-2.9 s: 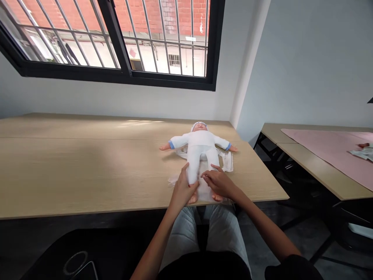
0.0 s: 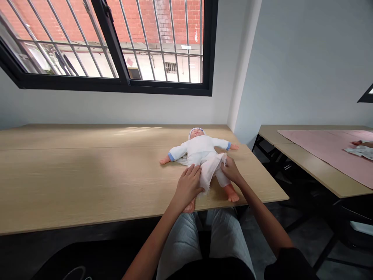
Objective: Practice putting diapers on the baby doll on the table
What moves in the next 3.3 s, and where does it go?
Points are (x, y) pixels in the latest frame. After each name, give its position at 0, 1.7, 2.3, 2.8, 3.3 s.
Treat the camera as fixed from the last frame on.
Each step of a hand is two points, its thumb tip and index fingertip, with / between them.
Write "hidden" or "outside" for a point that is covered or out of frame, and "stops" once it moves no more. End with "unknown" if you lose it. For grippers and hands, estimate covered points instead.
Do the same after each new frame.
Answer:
white printed diaper: (209, 169) (204, 155) stops
left hand: (202, 189)/(204, 171) (193, 152)/(188, 156) (190, 152)/(187, 155) (178, 145)/(182, 152) (192, 150)/(189, 150)
right hand: (220, 163)/(220, 163) (214, 146)/(215, 145) (215, 145)/(216, 144) (216, 145)/(216, 145) (218, 142)/(217, 144)

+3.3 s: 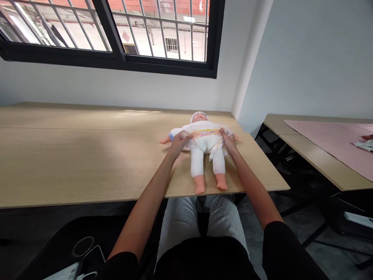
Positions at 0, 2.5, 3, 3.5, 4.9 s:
white printed diaper: (205, 141) hidden (204, 145) (205, 145) (196, 146)
right hand: (221, 129)/(220, 131) (229, 128)/(228, 127) (214, 133)/(212, 132) (221, 134)/(218, 132) (219, 156)/(220, 156)

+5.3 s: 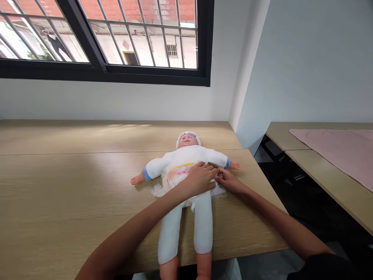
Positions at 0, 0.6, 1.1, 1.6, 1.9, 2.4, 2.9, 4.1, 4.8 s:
white printed diaper: (181, 177) (185, 177) (182, 179) (182, 178) (182, 179) (184, 180) (186, 182) stops
left hand: (213, 182)/(215, 180) (219, 186)/(219, 181) (212, 177)/(214, 177) (212, 175)/(214, 174) (213, 170)/(216, 170) (219, 185)/(215, 186) (222, 196)/(216, 184) (221, 193)/(220, 188) (224, 198)/(221, 195)

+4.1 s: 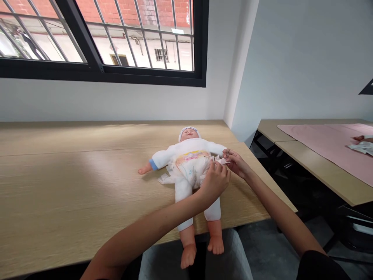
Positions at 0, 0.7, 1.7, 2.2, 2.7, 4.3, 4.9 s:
left hand: (225, 174)/(222, 171) (227, 178)/(224, 177) (231, 186)/(225, 174) (225, 180)/(219, 165) (220, 177)/(216, 161) (170, 174)/(171, 173) (166, 169)/(170, 162)
right hand: (225, 160)/(224, 153) (216, 151)/(216, 144) (219, 143)/(217, 144) (217, 146)/(214, 148) (218, 144)/(216, 147) (214, 149)/(213, 152) (211, 153)/(210, 157)

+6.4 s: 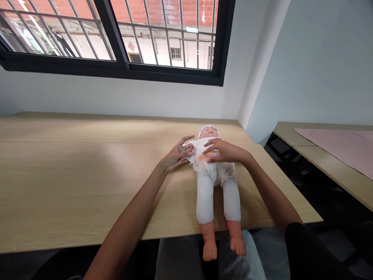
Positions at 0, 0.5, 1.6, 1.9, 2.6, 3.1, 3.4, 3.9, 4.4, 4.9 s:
left hand: (193, 155)/(194, 138) (203, 155)/(204, 144) (201, 152)/(205, 149) (203, 155)/(205, 151) (204, 155)/(202, 154) (204, 155)/(202, 153) (203, 154)/(202, 155) (203, 154)/(202, 154) (209, 157)/(204, 157) (210, 157)/(207, 156)
right hand: (205, 162)/(202, 158) (205, 166)/(203, 165) (211, 159)/(205, 157) (212, 158)/(205, 155) (205, 157)/(207, 159) (206, 158)/(207, 160) (205, 158)/(207, 159) (204, 157)/(207, 158) (218, 153)/(213, 153) (220, 156)/(216, 154)

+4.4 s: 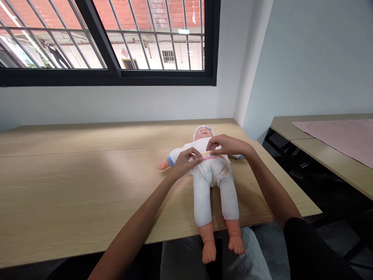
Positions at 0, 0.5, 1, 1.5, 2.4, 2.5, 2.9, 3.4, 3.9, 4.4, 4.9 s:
left hand: (204, 158)/(199, 158) (205, 157)/(202, 156) (205, 157)/(205, 156) (205, 157)/(204, 158) (209, 155)/(210, 159) (209, 156)/(210, 159) (209, 159)/(211, 162) (208, 160)/(210, 163) (210, 159)/(215, 157) (212, 160)/(212, 161) (210, 159)/(210, 160)

